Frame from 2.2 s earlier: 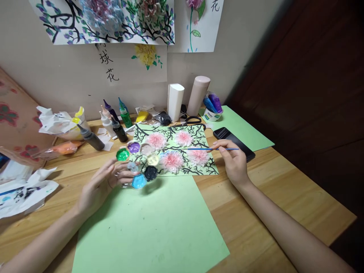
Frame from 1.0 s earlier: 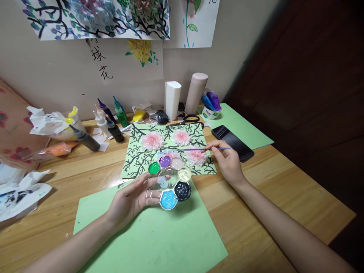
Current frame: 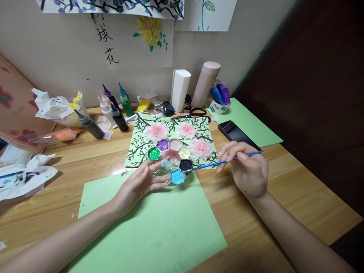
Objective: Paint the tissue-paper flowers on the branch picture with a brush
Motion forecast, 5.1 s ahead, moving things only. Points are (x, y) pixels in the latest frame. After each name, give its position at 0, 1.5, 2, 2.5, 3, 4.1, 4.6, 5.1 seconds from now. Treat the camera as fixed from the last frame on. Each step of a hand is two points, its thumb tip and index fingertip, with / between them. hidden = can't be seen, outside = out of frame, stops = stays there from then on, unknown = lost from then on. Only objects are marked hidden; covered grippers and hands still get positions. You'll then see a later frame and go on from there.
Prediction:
flower-shaped paint palette: (169, 160) (158, 154) (158, 153) (159, 155) (152, 152) (154, 152) (153, 152) (156, 152)
thin blue paintbrush: (226, 162) (215, 144) (224, 140) (214, 168) (221, 146) (214, 151) (216, 147) (212, 166)
left hand: (150, 166)/(160, 162) (140, 162)/(147, 156) (141, 162)/(147, 156) (142, 163)/(146, 158) (135, 161)/(143, 153) (136, 160)/(143, 151) (137, 160)/(143, 152) (142, 162)/(147, 153)
right hand: (237, 152)/(228, 161) (221, 140)/(213, 144) (230, 139)/(221, 140) (220, 166)/(210, 173) (230, 143)/(221, 146) (221, 150)/(212, 151) (224, 146)/(215, 147) (218, 164)/(208, 167)

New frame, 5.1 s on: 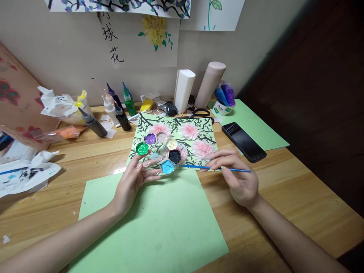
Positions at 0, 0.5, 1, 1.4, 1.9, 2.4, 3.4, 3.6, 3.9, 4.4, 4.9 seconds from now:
flower-shaped paint palette: (158, 152) (155, 151) (155, 151) (152, 149) (152, 149) (152, 149) (139, 144) (139, 144) (140, 145) (143, 146) (147, 147)
thin blue paintbrush: (215, 168) (229, 151) (222, 156) (213, 158) (213, 156) (226, 157) (208, 156) (207, 156) (207, 157) (210, 157) (208, 166)
left hand: (144, 162)/(148, 153) (141, 161)/(146, 152) (139, 161)/(146, 152) (136, 161)/(142, 153) (136, 160)/(142, 152) (138, 161)/(143, 155) (132, 160)/(134, 153) (133, 161)/(133, 152) (133, 161)/(134, 152) (134, 162)/(137, 152) (136, 162)/(138, 152)
right hand: (221, 167)/(211, 169) (240, 150)/(231, 154) (227, 157)/(219, 160) (220, 160)/(210, 160) (218, 159)/(209, 158) (233, 161)/(223, 161) (215, 160)/(204, 160) (215, 159)/(204, 159) (214, 160)/(204, 160) (217, 163)/(206, 162) (218, 171)/(206, 170)

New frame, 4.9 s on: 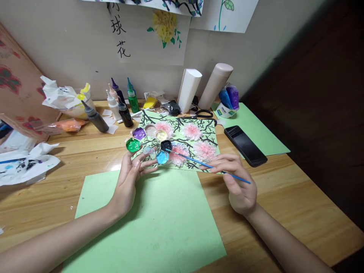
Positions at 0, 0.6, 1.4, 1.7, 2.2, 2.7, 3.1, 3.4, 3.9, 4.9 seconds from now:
flower-shaped paint palette: (150, 144) (146, 144) (146, 144) (146, 144) (146, 143) (146, 144) (147, 144) (144, 143) (143, 143) (123, 144)
thin blue paintbrush: (211, 167) (209, 159) (209, 161) (206, 162) (205, 163) (203, 162) (204, 172) (215, 163) (199, 164) (200, 161)
left hand: (138, 159)/(140, 149) (136, 158)/(138, 148) (135, 158)/(138, 148) (136, 158)/(138, 147) (135, 158)/(138, 147) (136, 158)/(139, 147) (136, 158)/(139, 149) (135, 159)/(138, 148) (134, 158)/(137, 147) (109, 155)/(116, 145)
right hand: (221, 173)/(209, 172) (220, 164)/(207, 162) (219, 166)/(208, 162) (214, 167)/(204, 163) (214, 169)/(203, 165) (212, 167)/(202, 163) (218, 177)/(204, 173) (227, 170)/(213, 167) (210, 169)/(199, 168) (208, 166)/(201, 166)

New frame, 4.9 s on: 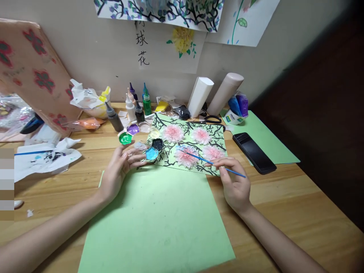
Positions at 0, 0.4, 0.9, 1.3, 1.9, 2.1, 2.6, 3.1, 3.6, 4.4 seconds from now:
flower-shaped paint palette: (141, 143) (141, 143) (142, 145) (145, 149) stops
thin blue paintbrush: (212, 163) (202, 165) (207, 167) (206, 164) (204, 162) (205, 162) (184, 177) (176, 181) (180, 178) (208, 160)
left hand: (129, 152)/(134, 143) (125, 147)/(132, 144) (122, 143)/(134, 142) (125, 144)/(137, 144) stops
right hand: (220, 168)/(214, 167) (204, 172)/(194, 167) (215, 170)/(204, 171) (215, 166)/(203, 167) (214, 165)/(202, 166) (214, 164)/(202, 165) (199, 190)/(184, 180) (187, 192)/(172, 181) (194, 192)/(177, 179) (219, 160)/(207, 161)

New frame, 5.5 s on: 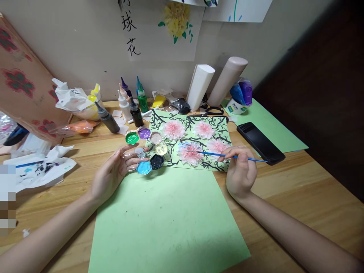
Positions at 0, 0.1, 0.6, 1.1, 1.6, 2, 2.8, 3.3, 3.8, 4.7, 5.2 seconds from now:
thin blue paintbrush: (229, 156) (226, 158) (227, 158) (193, 181) (182, 187) (224, 165) (227, 161) (222, 157) (227, 157) (232, 158) (189, 183)
right hand: (242, 154)/(225, 160) (239, 155)/(222, 160) (241, 155)/(225, 161) (209, 195)/(190, 185) (195, 202)/(177, 188) (244, 167)/(225, 170) (247, 158)/(228, 164) (240, 155)/(223, 162) (245, 154)/(227, 161) (253, 155)/(233, 161) (204, 192)/(187, 185)

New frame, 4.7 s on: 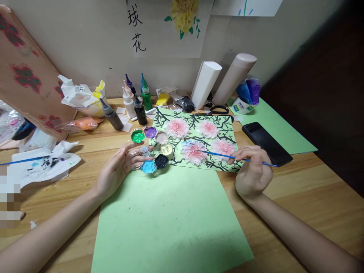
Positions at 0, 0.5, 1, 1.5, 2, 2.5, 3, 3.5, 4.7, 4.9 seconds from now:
thin blue paintbrush: (238, 159) (194, 182) (215, 170) (227, 153) (228, 153) (231, 153) (233, 155) (193, 179) (223, 163) (219, 165)
right hand: (261, 156)/(239, 161) (208, 192)/(191, 184) (228, 174)/(212, 170) (242, 153)/(227, 156) (241, 153)/(227, 156) (246, 153)/(230, 157) (247, 156)/(233, 159) (210, 187)/(195, 185) (231, 164)/(223, 167) (228, 167)/(220, 169)

